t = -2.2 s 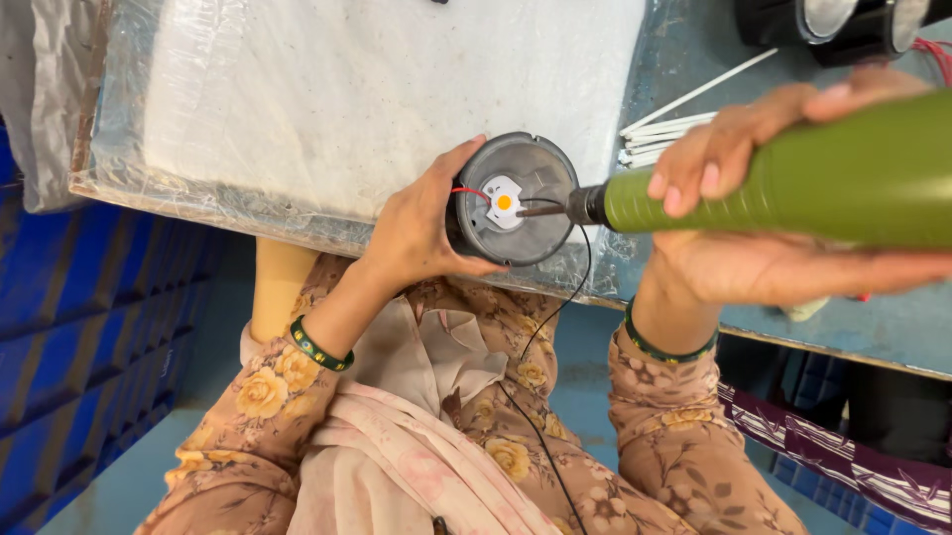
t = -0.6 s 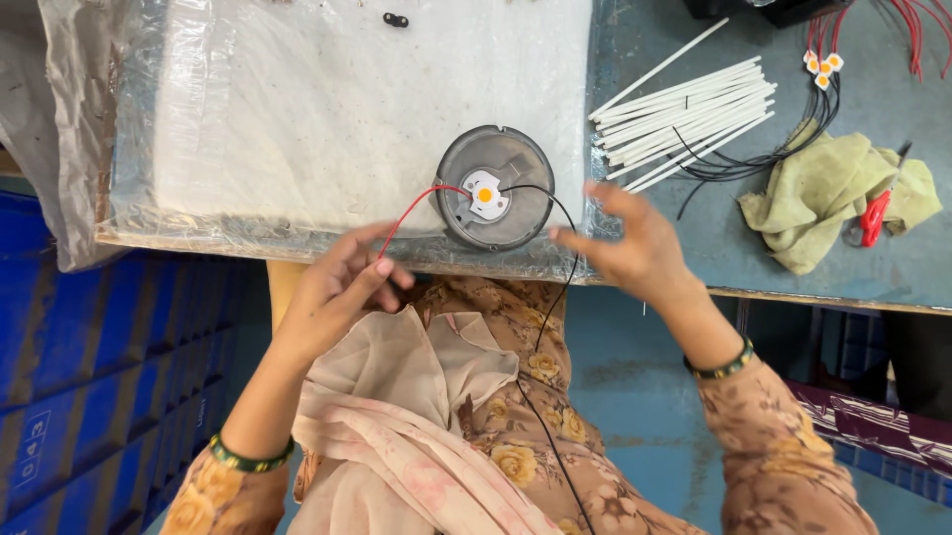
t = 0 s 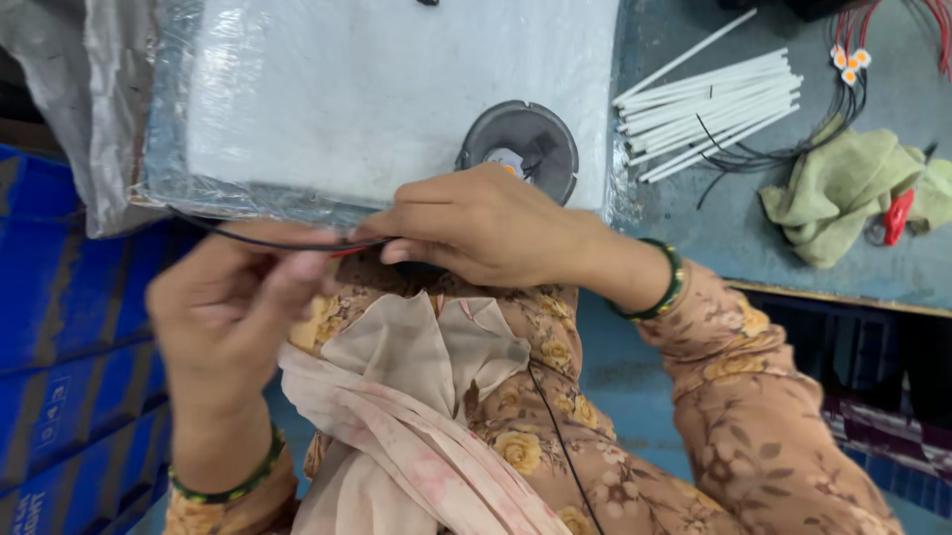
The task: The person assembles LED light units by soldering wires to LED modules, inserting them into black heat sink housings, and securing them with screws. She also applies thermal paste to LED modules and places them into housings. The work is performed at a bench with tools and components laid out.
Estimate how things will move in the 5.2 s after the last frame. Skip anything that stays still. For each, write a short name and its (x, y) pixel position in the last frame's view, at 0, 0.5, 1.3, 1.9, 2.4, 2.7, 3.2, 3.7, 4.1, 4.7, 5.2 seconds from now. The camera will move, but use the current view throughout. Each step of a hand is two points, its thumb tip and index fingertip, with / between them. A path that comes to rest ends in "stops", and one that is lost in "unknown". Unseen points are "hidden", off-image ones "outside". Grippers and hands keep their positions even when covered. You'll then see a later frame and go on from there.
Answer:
black heat sink housing with LED module: (518, 152) (518, 152) (518, 152) (518, 152) (518, 152) (518, 152) (518, 152) (518, 152) (518, 152) (518, 152) (501, 185)
red and black wire pair: (342, 247) (515, 223) (533, 227) (536, 215) (561, 246) (568, 245) (604, 142) (614, 138) (605, 135) (597, 123) (597, 133)
left hand: (342, 252)/(330, 226) (447, 237)/(448, 187) (450, 230)/(470, 189) (400, 213)/(423, 202) (448, 221)/(469, 210) (441, 212)/(452, 204) (474, 214)/(482, 193) (324, 514)/(384, 473) (334, 440)/(375, 378) (481, 290)/(434, 137) (486, 260)/(445, 173)
right hand: (398, 264)/(372, 235) (573, 233)/(550, 203) (593, 200)/(554, 190) (596, 222)/(578, 205) (582, 230)/(576, 212) (575, 242)/(566, 188) (524, 226)/(532, 200) (568, 195)/(582, 180) (559, 211)/(557, 194) (498, 201)/(490, 194) (527, 227)/(508, 214)

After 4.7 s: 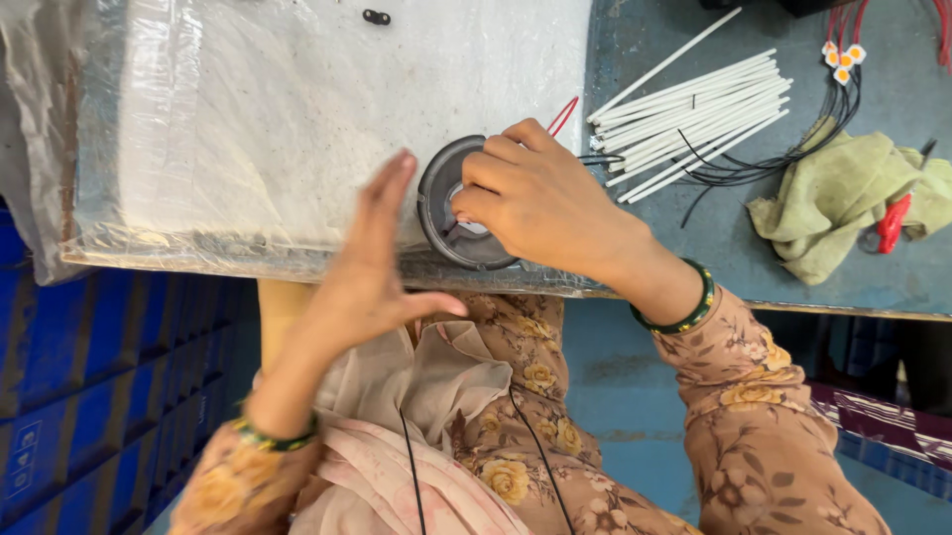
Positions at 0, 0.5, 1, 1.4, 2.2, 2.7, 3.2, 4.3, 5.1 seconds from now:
black heat sink housing with LED module: (461, 204) (469, 218) (460, 225) (469, 226) (486, 203) (498, 182) (501, 174) (446, 169) (521, 182)
red and black wire pair: (573, 131) (573, 142) (558, 153) (565, 152) (574, 141) hidden hidden (260, 163) (260, 163)
left hand: (463, 311)/(402, 164) (469, 273)/(419, 193) (474, 276)/(417, 196) (473, 275)/(423, 197) (465, 266)/(429, 170) (473, 251)/(454, 151) (448, 174)/(448, 165) (162, 200)/(170, 191) (452, 197)/(452, 179)
right hand: (476, 217)/(467, 211) (507, 242)/(487, 230) (468, 225)/(464, 214) (450, 233)/(455, 223) (488, 234)/(475, 227) (515, 193)/(515, 174) (516, 179)/(524, 171) (414, 218)/(448, 98) (484, 226)/(553, 134)

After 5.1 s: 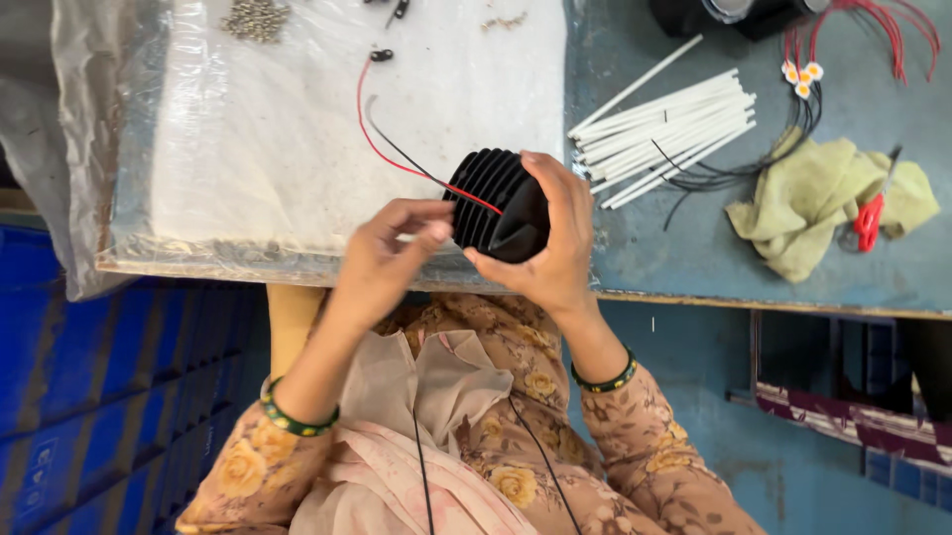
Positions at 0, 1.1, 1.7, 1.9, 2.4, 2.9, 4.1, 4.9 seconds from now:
black heat sink housing with LED module: (500, 205) (458, 194) stops
red and black wire pair: (399, 158) (544, 199) (577, 34) (562, 63) (562, 211) (471, 187) (565, 224) (552, 211)
white sleeve tube: (635, 86) (635, 86) (635, 86) (635, 86) (635, 86) (628, 87) outside (854, 8)
left hand: (437, 220)/(438, 205) (494, 208)/(510, 216) (532, 33)/(575, 50) (531, 73)/(576, 86) (517, 233)/(546, 228) (421, 218)/(452, 196) (527, 257)/(535, 227) (517, 243)/(524, 223)
right hand: (468, 247)/(526, 160) (467, 258)/(526, 203) (492, 262)/(525, 214) (488, 258)/(492, 204) (684, 144)/(615, 112) (653, 83)/(654, 77) outside (783, 76)/(738, 69)

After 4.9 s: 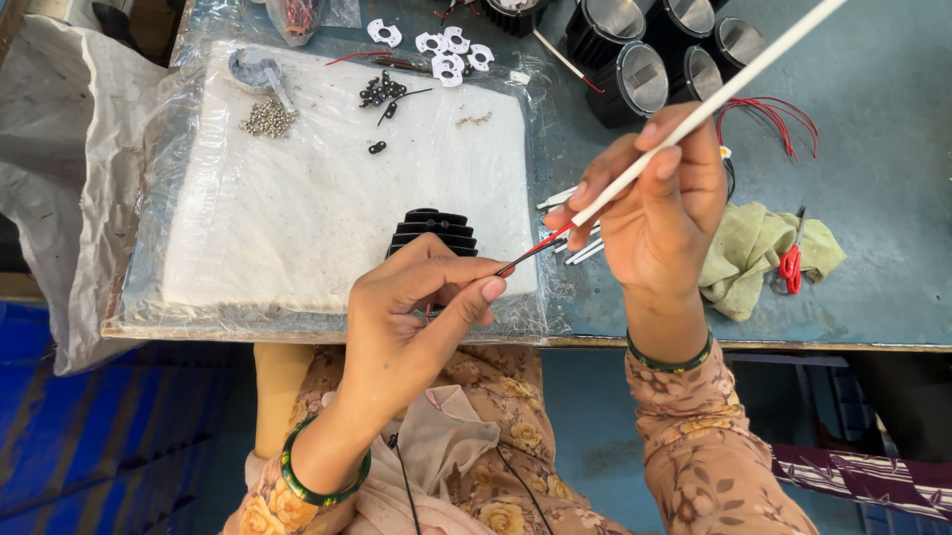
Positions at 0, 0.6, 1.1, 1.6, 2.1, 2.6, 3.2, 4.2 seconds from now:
red and black wire pair: (521, 259) (498, 261) (338, 278) (343, 308) hidden hidden hidden (533, 120)
white sleeve tube: (707, 108) (760, 167) (599, 186) (513, 170) (606, 222) (700, 370) (650, 223) (454, 209)
left hand: (494, 286)/(498, 270) (471, 283)/(483, 270) (332, 304)/(343, 281) (329, 298)/(330, 277) (345, 322)/(348, 286) (427, 286)/(436, 270) (452, 279)/(448, 269) (440, 210)/(428, 163)
right hand: (677, 151)/(647, 148) (645, 223)/(636, 205) (565, 218)/(560, 193) (468, 277)/(462, 249) (467, 300)/(468, 274) (480, 297)/(487, 274) (484, 256)/(488, 245) (449, 275)/(445, 259)

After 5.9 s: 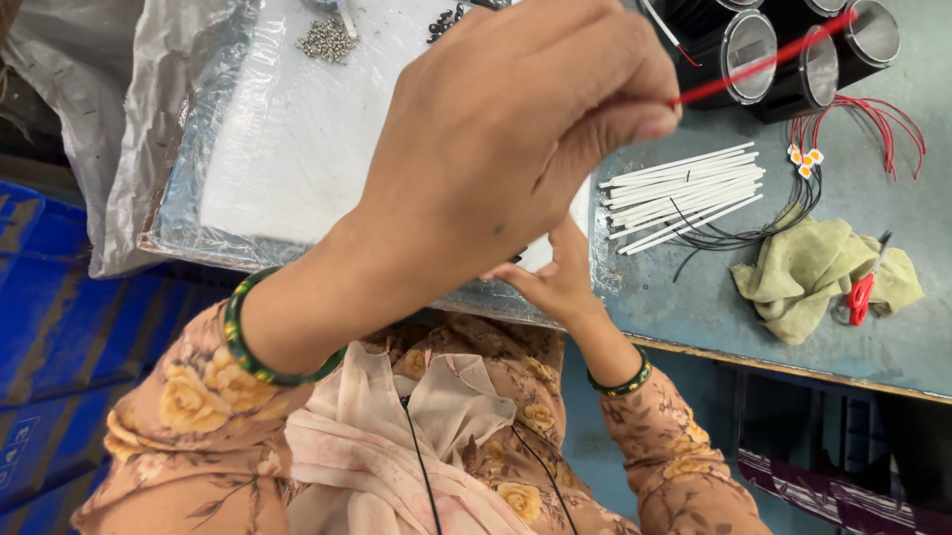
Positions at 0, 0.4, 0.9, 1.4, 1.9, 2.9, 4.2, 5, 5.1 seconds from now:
black heat sink housing with LED module: hidden (478, 226) (481, 230) (492, 220) (686, 223) (506, 257) (489, 246) (503, 249) (509, 251)
red and black wire pair: (744, 71) (570, 34) (511, 22) (527, 59) (413, 52) (308, 233) stops
white sleeve tube: hidden hidden (494, 157) (521, 150) (549, 102) (395, 233) (387, 230) (394, 234) (395, 235)
right hand: (493, 264)/(520, 216) (458, 289)/(483, 211) (453, 289)/(481, 218) (476, 265)/(514, 203) (724, 233)/(640, 162) (572, 252)/(504, 241) (561, 248)/(492, 236) (570, 252)/(502, 241) (572, 254)/(504, 244)

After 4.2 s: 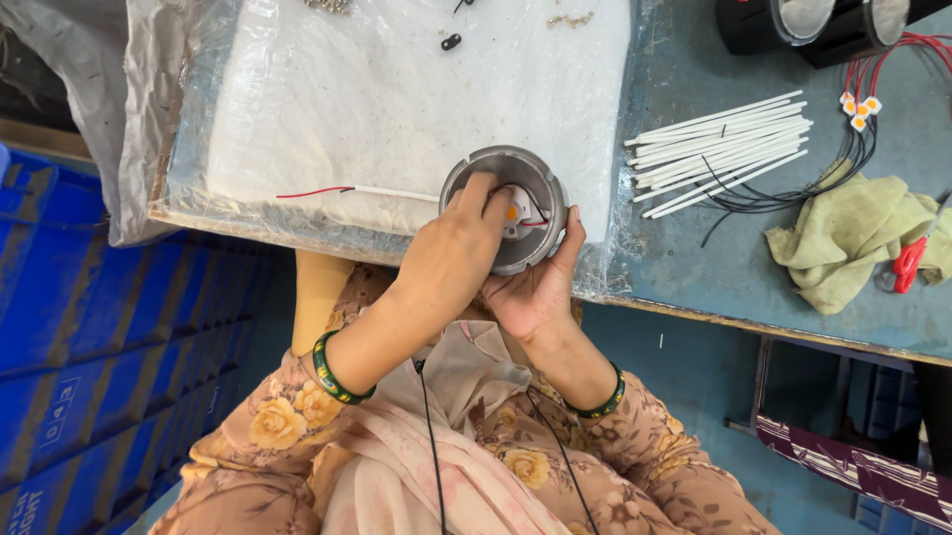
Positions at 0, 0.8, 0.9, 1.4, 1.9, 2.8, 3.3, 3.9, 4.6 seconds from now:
black heat sink housing with LED module: (504, 210) (520, 213) (526, 215) (540, 212) (527, 218) (518, 244) (487, 238) (496, 238) (493, 258)
red and black wire pair: (315, 192) (316, 193) (316, 197) (319, 191) (297, 182) (252, 200) (271, 222) (298, 213) (291, 225)
white sleeve tube: (399, 193) (406, 198) (408, 199) (417, 191) (401, 189) (373, 215) (328, 216) (359, 206) (348, 220)
left hand: (495, 232)/(505, 190) (514, 239)/(532, 200) (521, 239)/(529, 215) (513, 249)/(544, 217) (328, 209)/(322, 190) (279, 202)/(282, 205) (465, 235)/(447, 166) (486, 212)/(479, 176) (468, 232)/(465, 194)
right hand: (580, 212)/(508, 199) (590, 216)/(519, 204) (592, 217)/(520, 208) (590, 215)/(526, 201) (561, 210)/(483, 208) (534, 234)/(459, 235) (554, 230)/(470, 224) (574, 224)/(493, 211) (569, 227)/(493, 222)

